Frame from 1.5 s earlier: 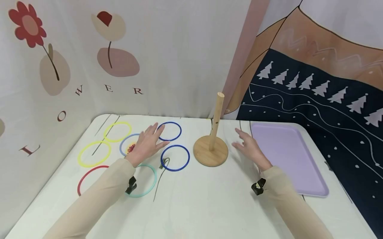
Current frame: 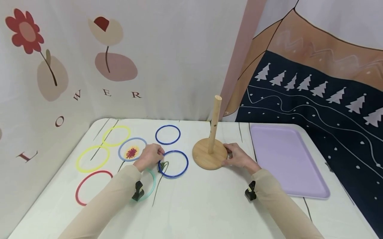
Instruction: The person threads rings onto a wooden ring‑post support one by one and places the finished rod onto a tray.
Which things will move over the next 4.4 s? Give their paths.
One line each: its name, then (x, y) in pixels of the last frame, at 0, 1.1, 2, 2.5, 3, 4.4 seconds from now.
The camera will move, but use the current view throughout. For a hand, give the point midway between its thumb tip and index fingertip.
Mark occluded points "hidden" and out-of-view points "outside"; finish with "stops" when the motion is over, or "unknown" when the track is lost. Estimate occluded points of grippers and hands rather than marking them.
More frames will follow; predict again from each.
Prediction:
dark blue plastic ring: (174, 163) (197, 105) (210, 138) (210, 147) stops
left hand: (157, 156) (178, 103) (193, 134) (193, 142) (194, 143) (161, 131)

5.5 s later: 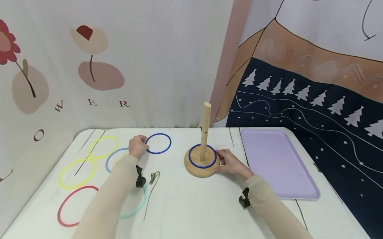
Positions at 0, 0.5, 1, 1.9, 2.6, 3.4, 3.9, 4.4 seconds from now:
dark blue plastic ring: (158, 143) (158, 144) (159, 146) (179, 111) (202, 113) (202, 149) (201, 154) (203, 155)
left hand: (141, 143) (140, 144) (141, 147) (162, 115) (183, 111) (184, 146) (184, 150) (186, 150)

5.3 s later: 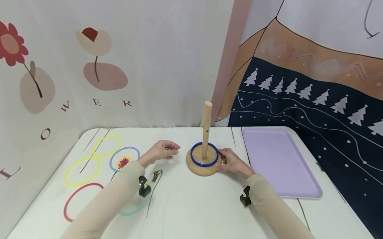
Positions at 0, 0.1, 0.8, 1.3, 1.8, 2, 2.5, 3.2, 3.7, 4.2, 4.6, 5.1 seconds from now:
mint green plastic ring: (131, 197) (131, 197) (131, 197) (131, 197) (135, 196) (136, 196) (143, 185) (158, 147) (171, 128) (185, 117) (201, 113) (208, 122)
left hand: (173, 151) (168, 153) (137, 173) (132, 180) (131, 181) (131, 181) (132, 174) (142, 140) (154, 123) (167, 112) (183, 107) (190, 117)

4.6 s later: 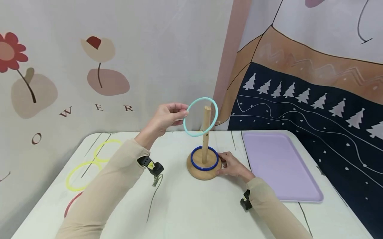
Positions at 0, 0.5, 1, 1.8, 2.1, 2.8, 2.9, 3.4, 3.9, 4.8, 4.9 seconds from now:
mint green plastic ring: (200, 117) (207, 126) (205, 148) (204, 156) stops
left hand: (183, 111) (190, 121) (189, 142) (188, 150) (189, 150) (190, 150) (190, 151) (189, 149) (180, 149) (148, 157) (143, 158)

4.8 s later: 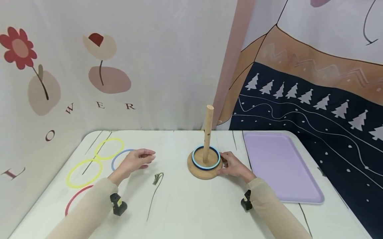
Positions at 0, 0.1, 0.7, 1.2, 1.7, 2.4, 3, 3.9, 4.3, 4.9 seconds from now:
red plastic ring: (86, 204) (86, 204) (86, 204) (86, 204) (86, 204) (86, 204) (85, 204) (88, 205) (89, 205) (101, 188)
left hand: (149, 155) (144, 157) (114, 168) (97, 179) (82, 184) (78, 192) (77, 192) (78, 194) (78, 194) (86, 181)

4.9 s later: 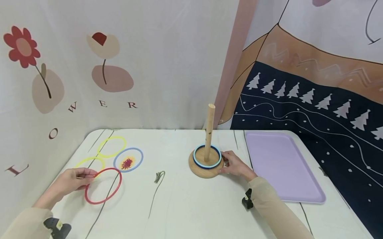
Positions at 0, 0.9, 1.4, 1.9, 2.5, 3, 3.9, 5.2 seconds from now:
red plastic ring: (104, 186) (138, 147) (162, 128) (182, 118) (206, 115) (209, 129) (207, 151) (207, 154)
left hand: (89, 178) (123, 141) (146, 122) (166, 110) (189, 107) (193, 123) (191, 146) (193, 147)

